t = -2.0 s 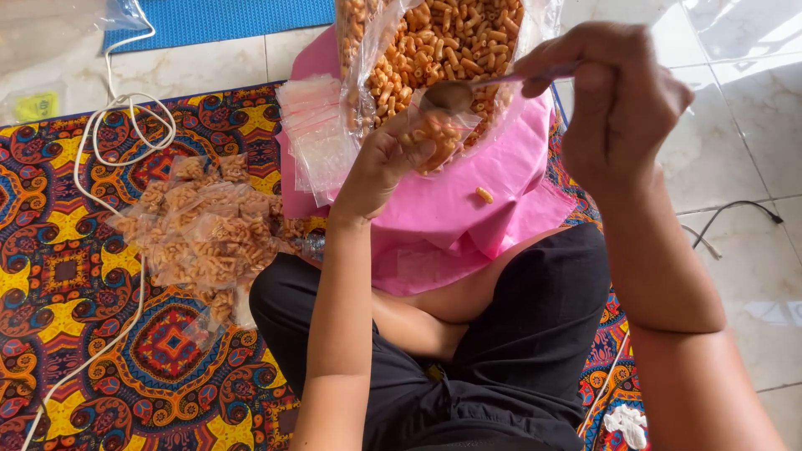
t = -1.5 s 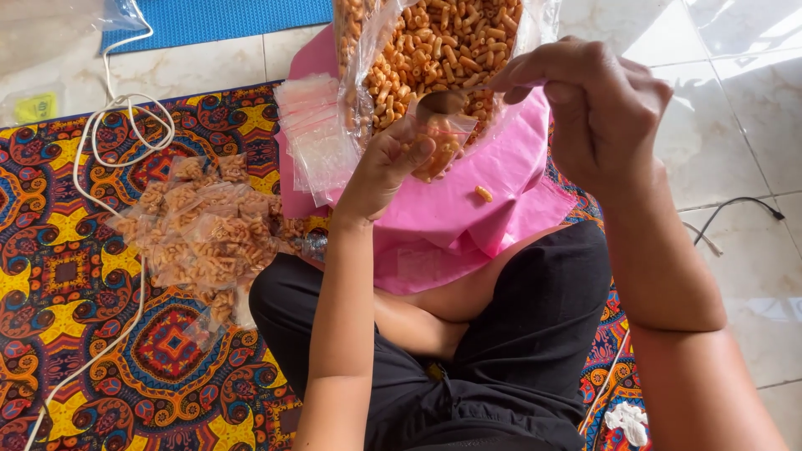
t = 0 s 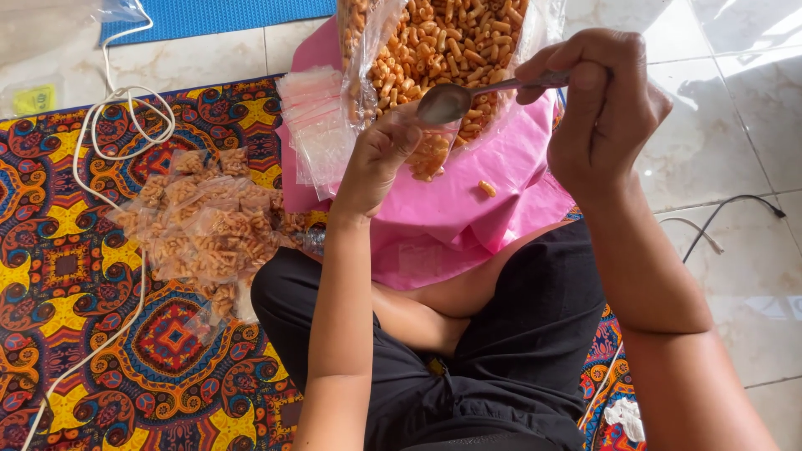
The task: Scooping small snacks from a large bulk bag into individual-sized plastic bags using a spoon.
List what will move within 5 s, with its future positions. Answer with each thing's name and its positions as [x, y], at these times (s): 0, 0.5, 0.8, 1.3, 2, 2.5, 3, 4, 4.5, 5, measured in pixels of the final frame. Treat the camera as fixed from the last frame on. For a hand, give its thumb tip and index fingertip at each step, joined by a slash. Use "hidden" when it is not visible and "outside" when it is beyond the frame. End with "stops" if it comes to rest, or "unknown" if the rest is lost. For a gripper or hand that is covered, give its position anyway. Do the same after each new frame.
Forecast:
metal spoon: [486, 89] [478, 104] [466, 117] [507, 69] [478, 75] [501, 82] [460, 121] [471, 86] [496, 88] [472, 115]
small clear zip bag: [431, 149] [425, 151] [427, 153] [427, 157] [423, 174] stops
left hand: [417, 136]/[437, 105] [420, 133]/[433, 110] [428, 129]/[443, 111] [411, 137]/[431, 108] [402, 160]/[421, 135] [400, 154]/[421, 131] [403, 155]/[422, 150] [404, 156]/[418, 157] [401, 154]/[421, 131] [400, 153]/[413, 164]
right hand: [588, 57]/[567, 61] [553, 65]/[533, 73] [497, 84]/[485, 92] [605, 46]/[585, 50] [529, 60]/[517, 63] [597, 46]/[574, 49] [491, 103]/[470, 105] [519, 69]/[506, 77] [581, 59]/[561, 63] [551, 102]/[534, 96]

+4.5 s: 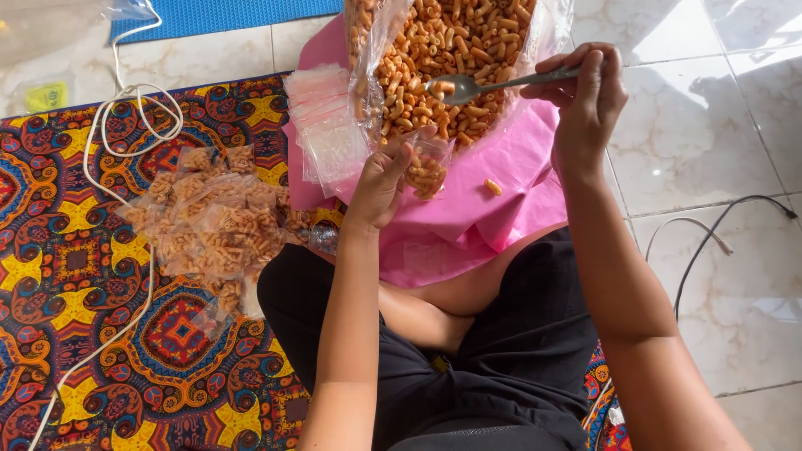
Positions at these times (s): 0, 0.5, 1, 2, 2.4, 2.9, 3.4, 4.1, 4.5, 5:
metal spoon: [504, 84] [480, 112] [480, 115] [464, 133] [462, 131] [454, 135] [559, 180] [498, 201] [506, 200] [506, 205]
small clear zip bag: [427, 168] [428, 168] [431, 173] [428, 180] [427, 180] [428, 184] [425, 204] [425, 227] [433, 231] [434, 232]
left hand: [407, 150]/[428, 127] [406, 149]/[419, 160] [424, 165]/[436, 155] [441, 163]/[426, 164] [438, 158]/[416, 167] [437, 158]/[425, 166] [427, 190]/[428, 166] [434, 222]/[429, 195] [432, 218]/[435, 207] [449, 222]/[445, 205]
right hand: [591, 55]/[571, 59] [561, 99]/[544, 92] [551, 86]/[533, 90] [527, 122]/[500, 130] [536, 128]/[507, 132] [524, 118]/[498, 126] [752, 241]/[717, 210] [453, 203]/[456, 200] [461, 202]/[463, 201] [457, 207]/[460, 206]

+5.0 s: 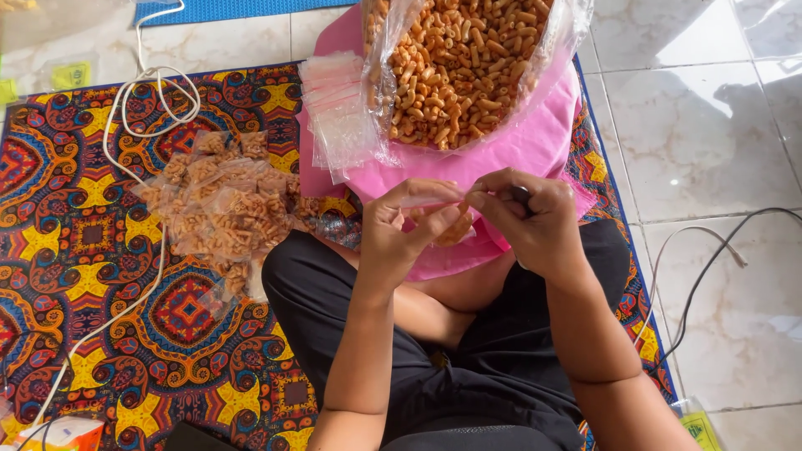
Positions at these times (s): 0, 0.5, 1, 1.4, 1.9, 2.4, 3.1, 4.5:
metal spoon: [521, 198] [498, 246] [480, 241] [497, 214] [519, 180] [542, 145] [453, 91] hidden
small clear zip bag: [447, 222] [430, 261] [418, 271] [243, 223] hidden hidden hidden hidden
small clear zip bag: hidden hidden hidden hidden hidden [329, 120] [324, 117] [422, 168]
left hand: [463, 212]/[460, 195] [439, 250]/[435, 250] [402, 274]/[398, 270] [215, 225]/[222, 219] [255, 154]/[240, 148] [330, 115]/[304, 117] [293, 104]/[292, 112] [439, 172]/[428, 166]
right hand: [472, 198]/[475, 197] [451, 254]/[456, 248] [439, 258]/[441, 253] [469, 211]/[463, 206] [480, 159]/[489, 150] [469, 62]/[469, 52] [480, 79]/[468, 92] [432, 169]/[441, 165]

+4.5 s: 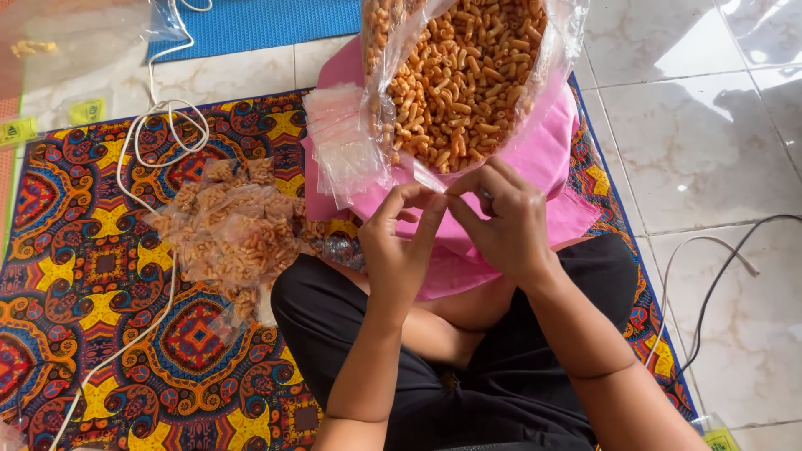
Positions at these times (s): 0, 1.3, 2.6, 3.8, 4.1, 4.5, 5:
metal spoon: hidden hidden hidden [497, 87] [506, 87] [517, 84] [506, 88]
small clear zip bag: [432, 194] [417, 212] [418, 247] [435, 176] [436, 171] [430, 165] [436, 169]
left hand: [449, 199]/[438, 193] [419, 196]/[426, 211] [375, 222]/[412, 197] [423, 172]/[445, 152] [419, 162]/[437, 145] [411, 152]/[432, 140] [418, 153]/[437, 153]
right hand: [442, 194]/[450, 191] [445, 198]/[434, 192] [452, 249]/[456, 217] [535, 67]/[526, 73] [560, 67]/[540, 78] [597, 55]/[575, 64] [567, 12]/[549, 22]

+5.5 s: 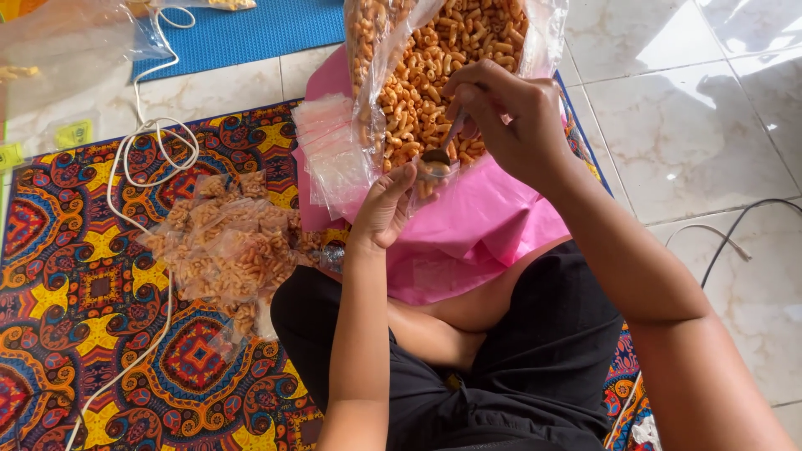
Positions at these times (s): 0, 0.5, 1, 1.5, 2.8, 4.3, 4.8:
metal spoon: [451, 134] [458, 129] [478, 105] [479, 119] [479, 108] [451, 139] [457, 132]
right hand: [463, 91]/[450, 93] [490, 91]/[469, 94] [564, 42]/[541, 44] [528, 81]/[510, 95] [535, 49]/[509, 53] [472, 82]/[456, 86] [493, 76]/[463, 85]

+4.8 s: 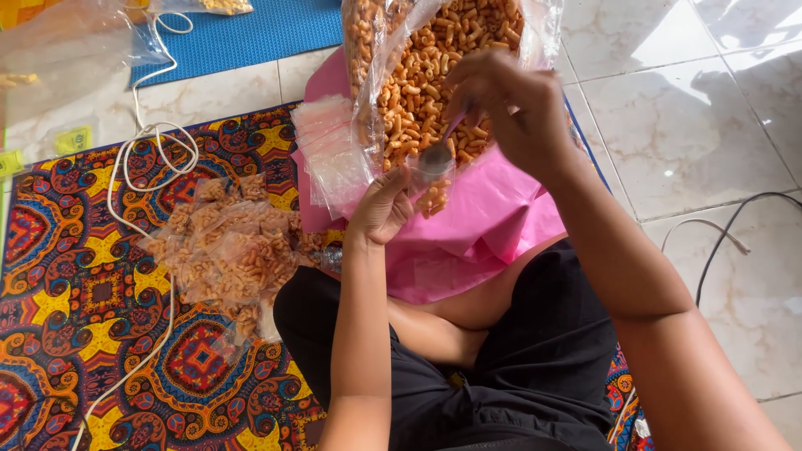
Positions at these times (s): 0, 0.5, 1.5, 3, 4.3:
metal spoon: [450, 130] [466, 99] [476, 104] [453, 132] [462, 94]
right hand: [484, 74]/[454, 83] [508, 72]/[495, 80] [546, 45]/[519, 53] [493, 86]/[479, 94] [510, 70]/[496, 79]

